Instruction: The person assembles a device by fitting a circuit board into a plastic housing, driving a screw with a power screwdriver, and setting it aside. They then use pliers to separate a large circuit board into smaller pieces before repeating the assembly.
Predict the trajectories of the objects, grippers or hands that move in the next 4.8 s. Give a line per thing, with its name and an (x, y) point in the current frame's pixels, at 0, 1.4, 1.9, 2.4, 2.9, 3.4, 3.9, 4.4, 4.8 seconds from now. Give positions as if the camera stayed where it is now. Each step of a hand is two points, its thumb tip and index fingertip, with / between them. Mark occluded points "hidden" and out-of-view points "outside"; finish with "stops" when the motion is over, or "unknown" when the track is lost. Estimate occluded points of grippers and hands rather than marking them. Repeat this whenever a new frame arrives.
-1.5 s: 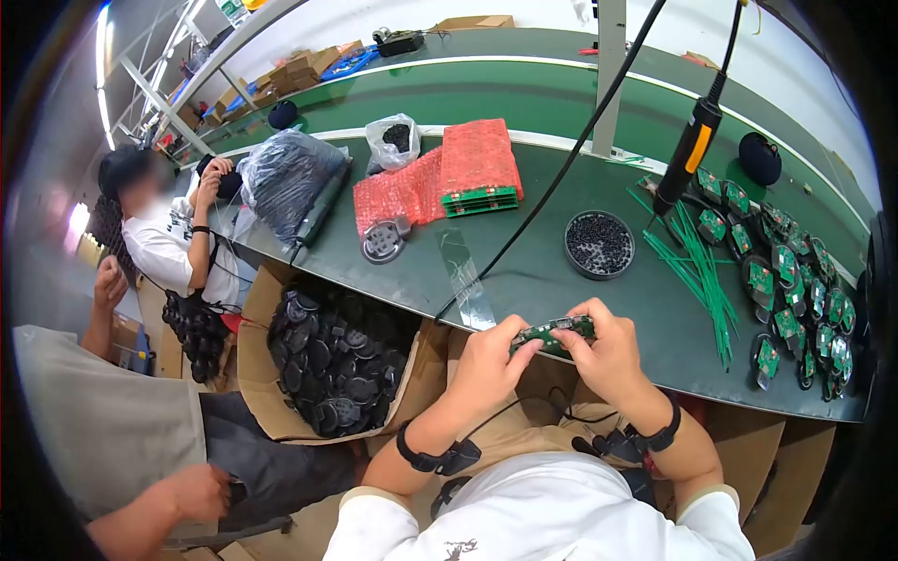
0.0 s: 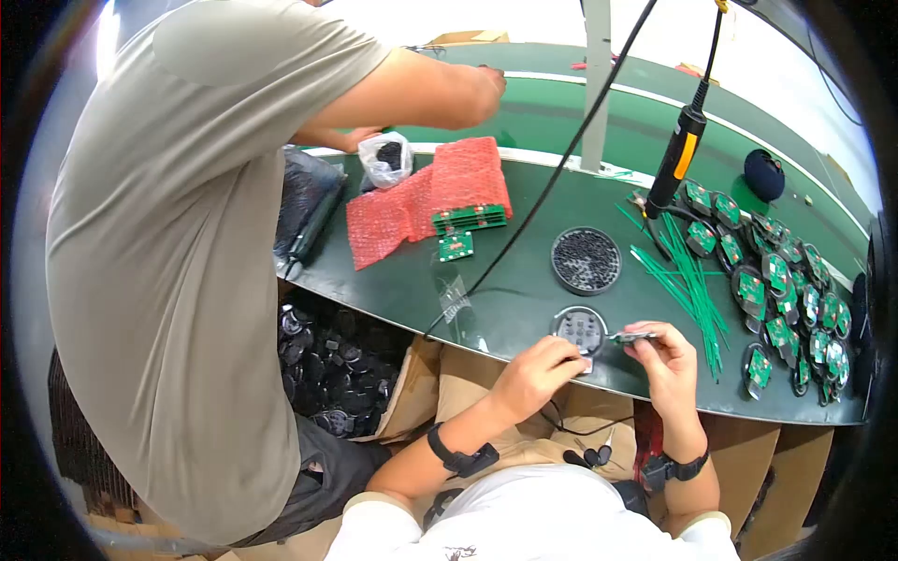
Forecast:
small green circuit board: (631, 337) (591, 344) (580, 331) (594, 318) (603, 339) (603, 339) (603, 333) hidden hidden
round black plastic housing: (579, 334) (597, 336) (597, 336) (597, 336) (610, 333) (617, 323) stops
left hand: (572, 377)/(581, 362) (574, 338)/(584, 310) (573, 333)/(573, 303) (571, 356)/(559, 292) (586, 378)/(592, 325) (589, 381)/(595, 329) (589, 364)/(596, 333) (594, 340)/(603, 315) (596, 336)/(603, 310)
right hand: (637, 343)/(633, 332) (612, 350)/(610, 318) (600, 339)/(603, 315) (606, 342)/(610, 315) (619, 358)/(617, 342) (617, 352)/(615, 338) (616, 358)/(611, 336) (621, 341)/(613, 316) (619, 338)/(611, 313)

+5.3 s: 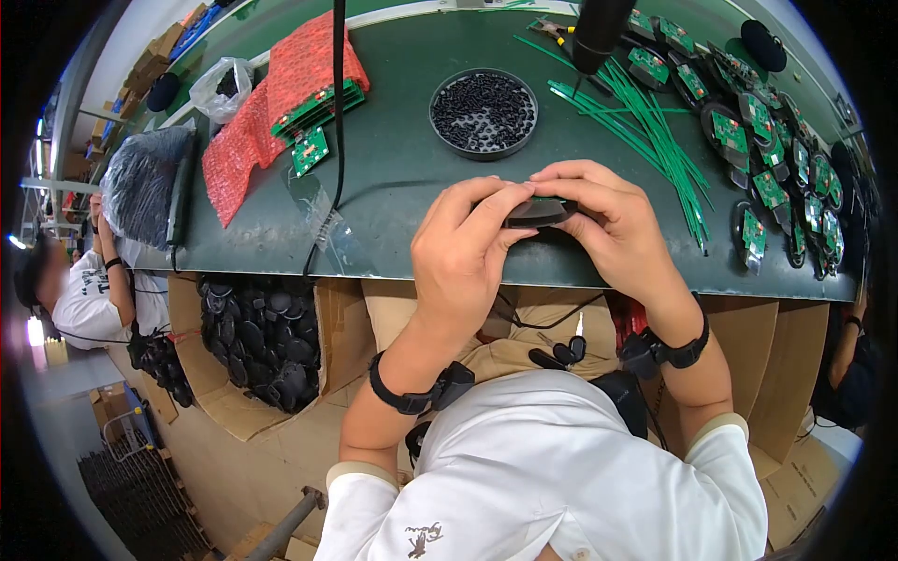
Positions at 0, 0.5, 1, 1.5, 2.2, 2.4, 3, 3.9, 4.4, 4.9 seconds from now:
small green circuit board: hidden (531, 189) (531, 192) (531, 194) (530, 196) (530, 198) (527, 233) (527, 224) (532, 236) (532, 236)
round black plastic housing: (536, 213) (542, 214) (543, 216) (542, 219) (538, 221) (539, 223) (525, 234) (527, 224) (530, 241) (530, 241)
black and orange power screwdriver: (599, 31) (599, 31) (599, 31) (599, 31) (599, 31) (599, 31) (599, 31) (599, 31) (599, 31) (659, 40)
left hand: (523, 222)/(524, 187) (521, 228)/(531, 190) (525, 228)/(525, 190) (532, 223)/(523, 201) (537, 233)/(526, 204) (537, 235)/(529, 208) (537, 293)/(533, 249) (541, 287)/(524, 238) (478, 123)/(472, 121) (471, 127)/(468, 122)
right hand: (559, 217)/(538, 186) (563, 219)/(539, 187) (562, 218)/(540, 191) (559, 215)/(555, 198) (557, 224)/(556, 204) (557, 227)/(562, 209) (573, 259)/(560, 250) (548, 221)/(539, 199) (614, 29)/outside (618, 38)/outside

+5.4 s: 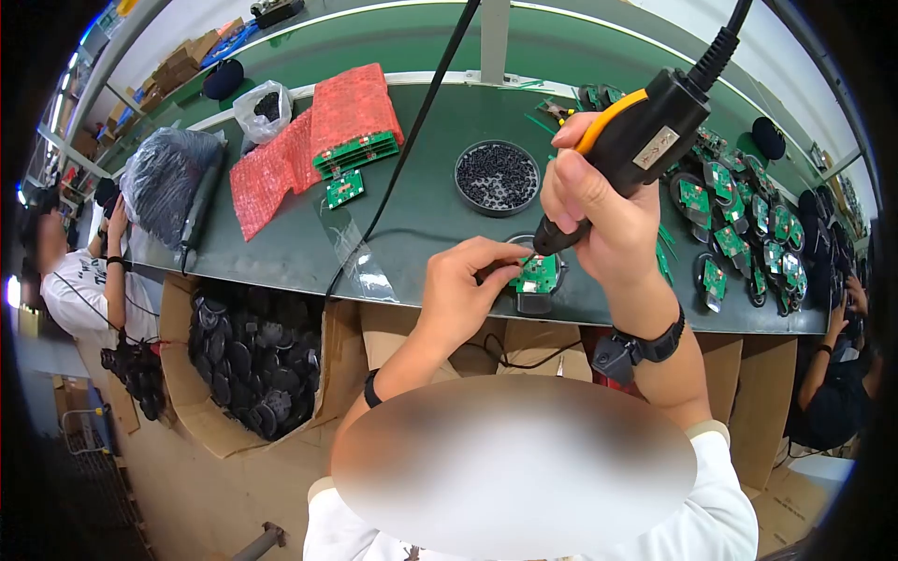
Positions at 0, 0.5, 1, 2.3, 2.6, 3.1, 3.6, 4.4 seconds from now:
small green circuit board: (537, 275) (537, 275) (534, 269) (532, 268) (532, 269) (535, 272) (553, 284) (792, 270)
round black plastic housing: (536, 279) (536, 279) (533, 270) (531, 271) (531, 271) (535, 276) (552, 283) (788, 268)
black and orange power screwdriver: (627, 154) (630, 156) (626, 158) (593, 155) (582, 163) (573, 150) (614, 71) (614, 71)
left hand: (514, 270)/(521, 252) (515, 273)/(519, 255) (543, 317)/(527, 272) (539, 316)/(524, 275) (539, 314)/(525, 276) (538, 318)/(523, 275) (549, 331)/(535, 269) (503, 257)/(508, 237)
right hand: (557, 158)/(554, 138) (553, 161)/(558, 143) (546, 161)/(556, 144) (513, 172)/(522, 152) (513, 190)/(517, 182) (507, 174)/(516, 144) (612, 269)/(621, 232) (795, 291)/(796, 289)

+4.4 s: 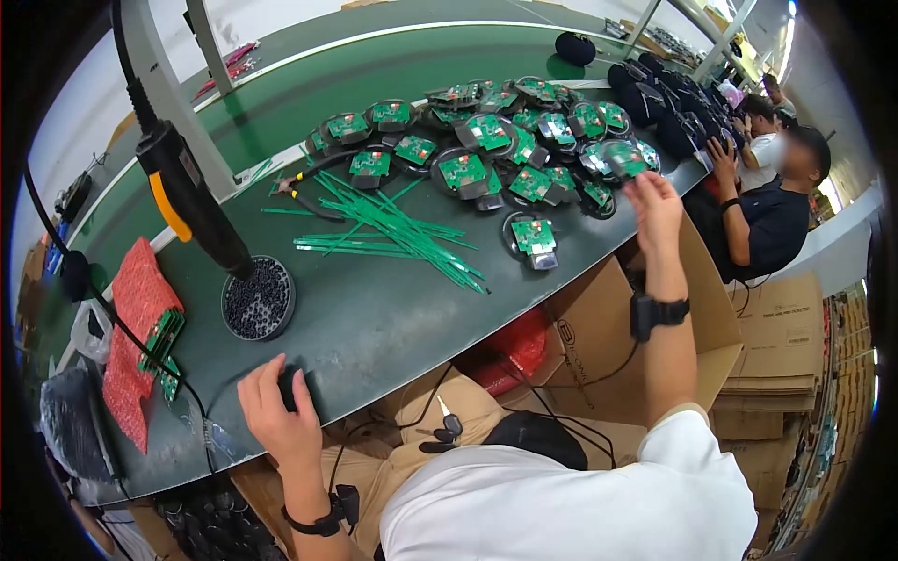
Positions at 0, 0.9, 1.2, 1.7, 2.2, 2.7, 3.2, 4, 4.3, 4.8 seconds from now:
small green circuit board: (170, 379) (170, 379) (170, 379) (170, 379) (170, 379) (170, 379) (170, 379) (176, 425) (236, 417) (285, 396)
round black plastic housing: hidden hidden hidden hidden hidden (167, 521) (237, 490) (329, 364) (316, 376) (314, 364)
left hand: (292, 376)/(280, 360) (285, 383)/(273, 373) (230, 431)/(217, 424) (196, 536)/(192, 536) (202, 527)/(187, 525) (179, 527)/(178, 529) (215, 489)/(217, 485) (159, 440)/(160, 432) (214, 434)/(219, 419) (263, 418)/(264, 397)
right hand: (640, 176)/(641, 173) (578, 181)/(575, 175) (348, 370)/(343, 369) (340, 379)/(328, 381) (341, 368)/(330, 370) (341, 375)/(326, 377) (293, 463)/(263, 425) (364, 383)/(344, 325) (346, 366)/(320, 335) (353, 362)/(334, 354)

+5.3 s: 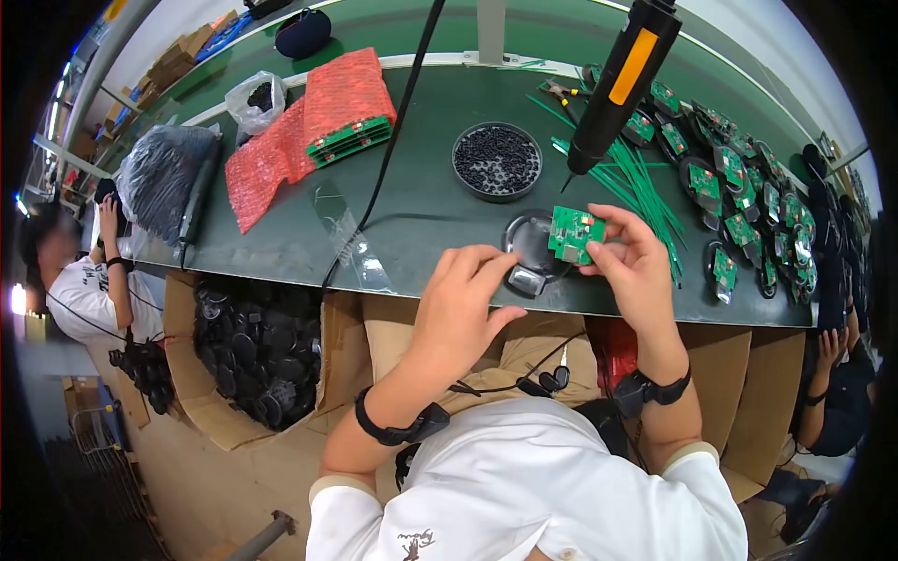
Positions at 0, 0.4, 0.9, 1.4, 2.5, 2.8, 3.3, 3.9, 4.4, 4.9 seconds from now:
small green circuit board: (575, 236) (544, 260) (541, 265) (541, 247) (537, 253) (535, 255) (533, 259) (533, 260) hidden hidden
round black plastic housing: (533, 251) (539, 261) (538, 265) (547, 263) (543, 266) (543, 269) (542, 274) stops
left hand: (515, 307)/(518, 256) (529, 313)/(526, 273) (522, 313)/(531, 258) (539, 274)/(526, 244) (521, 273)/(531, 235) (518, 275)/(535, 240) (516, 272)/(529, 245) (505, 273)/(531, 242) (516, 277)/(528, 246) (510, 282)/(527, 249)
right hand: (589, 242)/(590, 208) (561, 260)/(560, 237) (562, 265)/(556, 241) (560, 280)/(551, 251) (550, 275)/(542, 246) (548, 280)/(542, 251) stops

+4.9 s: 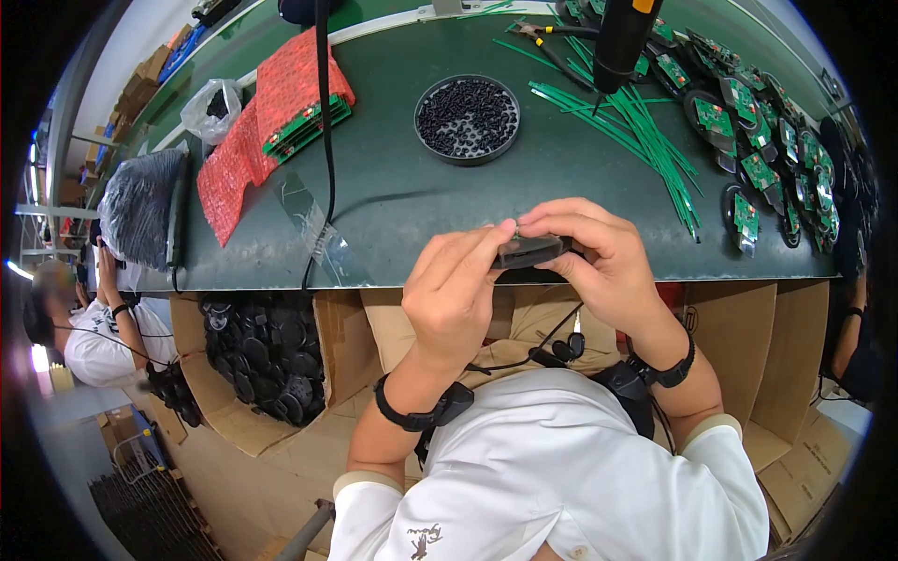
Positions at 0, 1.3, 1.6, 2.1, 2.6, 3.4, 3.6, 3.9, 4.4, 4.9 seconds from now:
round black plastic housing: (532, 251) (527, 247) (525, 252) (525, 239) (528, 241) (518, 233) (518, 234) (518, 232) (520, 233) (525, 227)
left hand: (495, 259)/(507, 222) (492, 249)/(502, 224) (486, 253)/(505, 229) (501, 248)/(505, 210) (504, 247)/(507, 215) (526, 293)/(515, 238) (526, 294)/(515, 239) (526, 295)/(515, 240) (528, 289)/(515, 237) (525, 274)/(512, 227)
right hand: (543, 258)/(529, 227) (548, 249)/(524, 223) (552, 252)/(523, 226) (540, 248)/(523, 215) (545, 248)/(523, 220) (558, 270)/(531, 234) (542, 235)/(530, 200) (539, 235)/(534, 202) (540, 237)/(537, 207) (538, 229)/(537, 198)

